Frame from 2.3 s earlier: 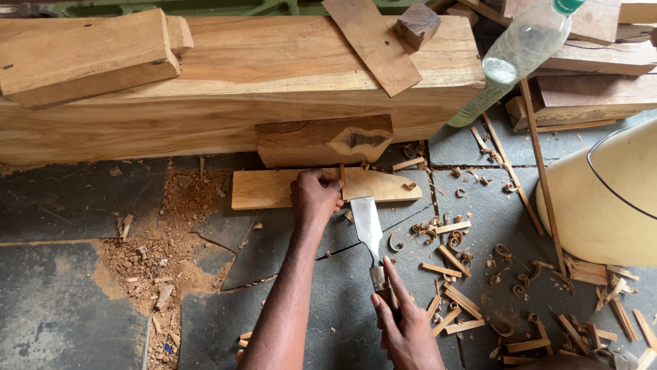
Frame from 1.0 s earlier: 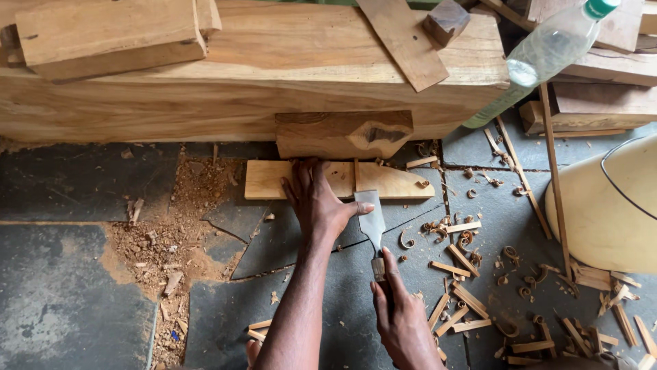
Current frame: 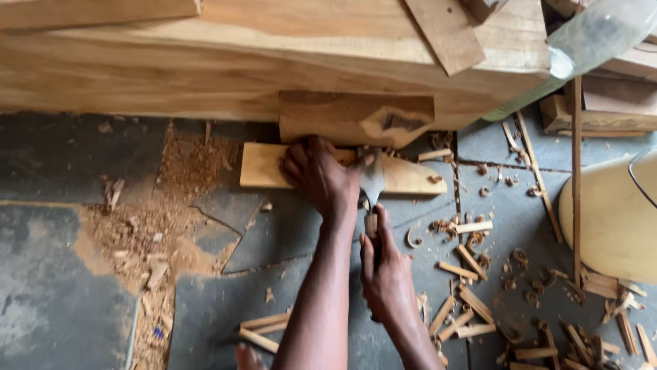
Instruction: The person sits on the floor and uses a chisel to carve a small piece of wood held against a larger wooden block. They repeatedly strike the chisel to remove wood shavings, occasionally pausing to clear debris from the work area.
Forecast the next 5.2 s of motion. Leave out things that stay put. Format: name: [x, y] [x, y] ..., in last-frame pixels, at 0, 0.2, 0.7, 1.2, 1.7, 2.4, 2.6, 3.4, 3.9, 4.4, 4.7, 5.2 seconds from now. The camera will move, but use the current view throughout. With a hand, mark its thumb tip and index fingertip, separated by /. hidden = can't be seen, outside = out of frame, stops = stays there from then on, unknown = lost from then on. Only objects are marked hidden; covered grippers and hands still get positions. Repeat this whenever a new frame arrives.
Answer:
wide-bladed chisel: [372, 210] [385, 220] [419, 268] [397, 255] [396, 253] [388, 257] [385, 251] [374, 213] [464, 245] [424, 258] [385, 251] [373, 251]
left hand: [370, 158]/[328, 153] [373, 164]/[332, 147] [356, 189]/[364, 175] [358, 187]/[357, 181] [357, 195]/[360, 174] [378, 214]/[357, 177] [379, 205]/[330, 146] [373, 166]/[330, 157] [336, 173]/[358, 154] [350, 169]/[350, 168] [357, 161]/[351, 162] [366, 186]/[330, 144]
right hand: [368, 240]/[383, 204] [375, 240]/[394, 205] [414, 295]/[423, 256] [391, 287]/[405, 246] [390, 287]/[405, 244] [381, 286]/[398, 240] [382, 284]/[395, 238] [365, 240]/[385, 205] [456, 281]/[478, 243] [416, 290]/[436, 246] [381, 285]/[396, 242] [369, 285]/[386, 243]

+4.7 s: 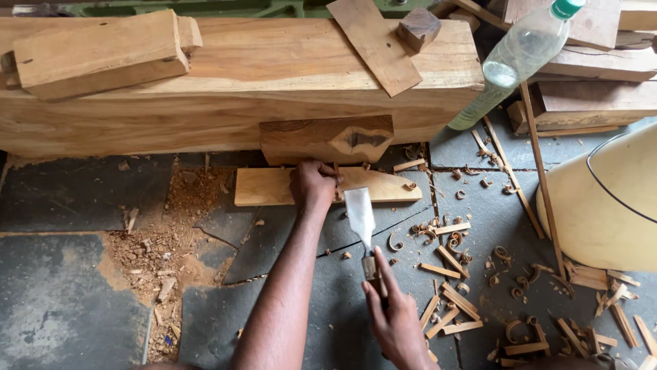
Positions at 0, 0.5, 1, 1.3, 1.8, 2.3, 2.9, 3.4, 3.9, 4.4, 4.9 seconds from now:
wide-bladed chisel: [368, 254] [356, 255] [353, 244] [352, 235] [342, 208] [403, 259] [395, 251] [381, 253] [366, 252] stops
left hand: [341, 175]/[336, 176] [349, 196]/[314, 160] [349, 199]/[296, 167] [347, 188]/[298, 167] [344, 163]/[295, 148] [341, 200]/[328, 189] [350, 182]/[342, 179] [344, 178]/[341, 178] [342, 179]/[326, 176] [345, 178]/[342, 178] [348, 179]/[340, 168]
right hand: [364, 286]/[378, 245] [353, 286]/[367, 246] [352, 274]/[364, 232] [350, 263]/[362, 227] [337, 235]/[353, 203] [391, 286]/[418, 250] [384, 284]/[411, 247] [372, 286]/[394, 247] [365, 288]/[380, 249] stops

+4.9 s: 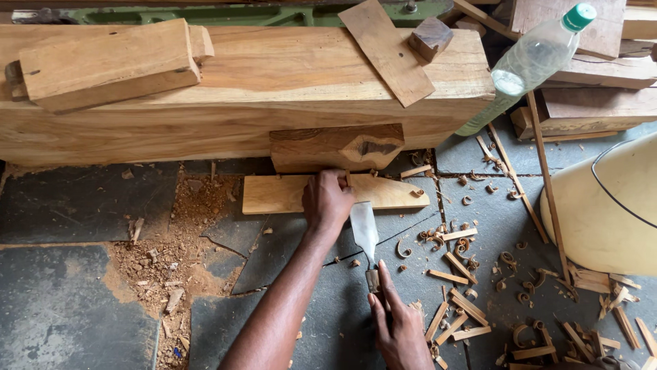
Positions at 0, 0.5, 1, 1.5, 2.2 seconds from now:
wide-bladed chisel: [372, 265] [371, 256] [367, 240] [381, 235] [397, 266]
left hand: [352, 190]/[343, 178] [365, 220]/[307, 170] [363, 200]/[303, 172] [343, 196]/[307, 180] [343, 196]/[341, 194]
right hand: [373, 299]/[384, 259] [370, 287]/[382, 249] [367, 267]/[378, 232] [375, 261]/[391, 227] [393, 295]/[407, 259]

